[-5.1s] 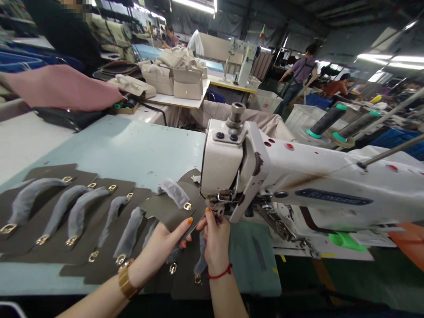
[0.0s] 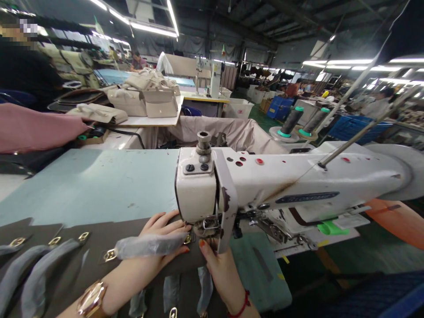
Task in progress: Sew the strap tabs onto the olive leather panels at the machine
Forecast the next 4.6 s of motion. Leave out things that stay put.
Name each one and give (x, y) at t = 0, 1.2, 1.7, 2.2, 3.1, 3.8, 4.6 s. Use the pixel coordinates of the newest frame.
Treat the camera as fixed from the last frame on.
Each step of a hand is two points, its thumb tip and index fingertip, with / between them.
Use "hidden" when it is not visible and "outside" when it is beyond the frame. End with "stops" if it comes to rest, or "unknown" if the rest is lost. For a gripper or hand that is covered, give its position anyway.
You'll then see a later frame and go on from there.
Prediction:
olive leather panel with plastic-wrapped strap: (151, 251) (152, 249) (153, 240) (155, 230) (156, 234) (154, 237) (152, 236)
left hand: (186, 246)/(190, 231) (184, 242)/(192, 227) (184, 231)/(196, 217) unknown
right hand: (202, 241)/(200, 255) (201, 252)/(198, 277) (202, 243)/(202, 270) (202, 231)/(198, 254) (201, 230)/(200, 256) (205, 232)/(204, 258) (213, 248)/(209, 261)

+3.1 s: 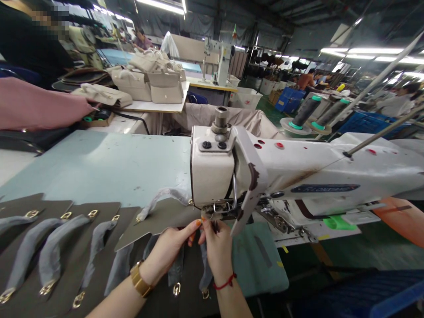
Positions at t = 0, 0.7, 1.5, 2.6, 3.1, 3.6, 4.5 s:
olive leather panel with plastic-wrapped strap: (162, 216) (161, 219) (159, 218) (150, 245) (168, 259) (188, 275) (190, 280)
left hand: (199, 219)/(189, 244) (201, 218)/(190, 237) (200, 210)/(194, 230) unknown
right hand: (206, 216)/(204, 240) (211, 218)/(208, 242) (218, 234)/(213, 245) (194, 222)/(188, 233) unknown

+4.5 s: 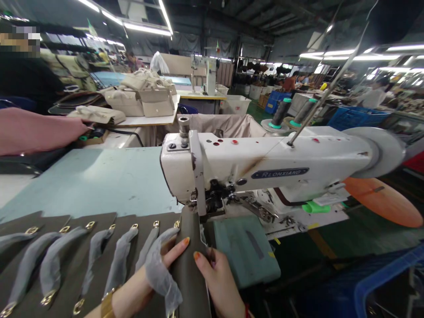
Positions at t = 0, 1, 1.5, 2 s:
olive leather panel with plastic-wrapped strap: (180, 269) (179, 259) (180, 249) (180, 237)
left hand: (187, 237)/(192, 234) (190, 234)/(193, 233) (189, 218)/(193, 212) (190, 210)/(192, 198)
right hand: (196, 253)/(193, 255) (195, 255)/(197, 269) (192, 231)/(189, 237) (191, 217)/(187, 217)

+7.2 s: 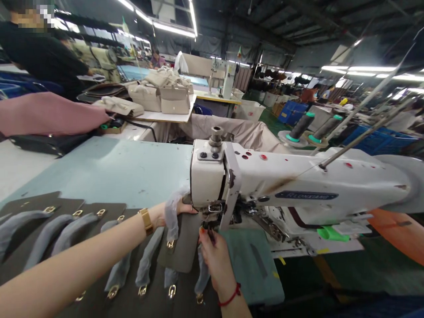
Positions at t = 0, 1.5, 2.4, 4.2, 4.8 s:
olive leather panel with plastic-wrapped strap: (182, 225) (186, 228) (188, 229) (192, 226) (185, 219)
left hand: (199, 212)/(203, 201) (196, 214)/(201, 212) (197, 215)/(201, 215) (201, 215)/(202, 206) (185, 213)/(188, 207)
right hand: (201, 229)/(198, 242) (202, 228)/(198, 234) (203, 234)/(204, 246) (210, 229)/(212, 242) (205, 234)/(204, 250)

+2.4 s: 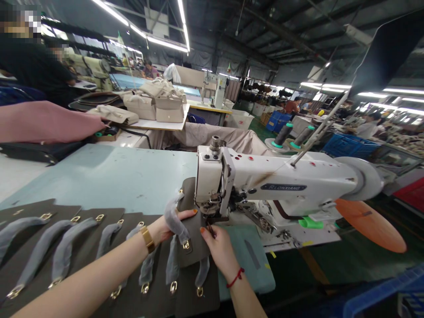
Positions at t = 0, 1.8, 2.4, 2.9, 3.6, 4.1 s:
olive leather panel with plastic-wrapped strap: (189, 225) (192, 223) (186, 217) (187, 220) (186, 213) (184, 205)
left hand: (196, 212)/(199, 213) (201, 212)/(200, 205) (186, 211)/(188, 207) (198, 235)/(195, 257) (199, 224)/(196, 240) (197, 215)/(192, 228)
right hand: (203, 228)/(204, 240) (209, 224)/(210, 236) (204, 228)/(203, 243) (204, 234)/(202, 253) (204, 221)/(200, 237) (217, 236)/(211, 247)

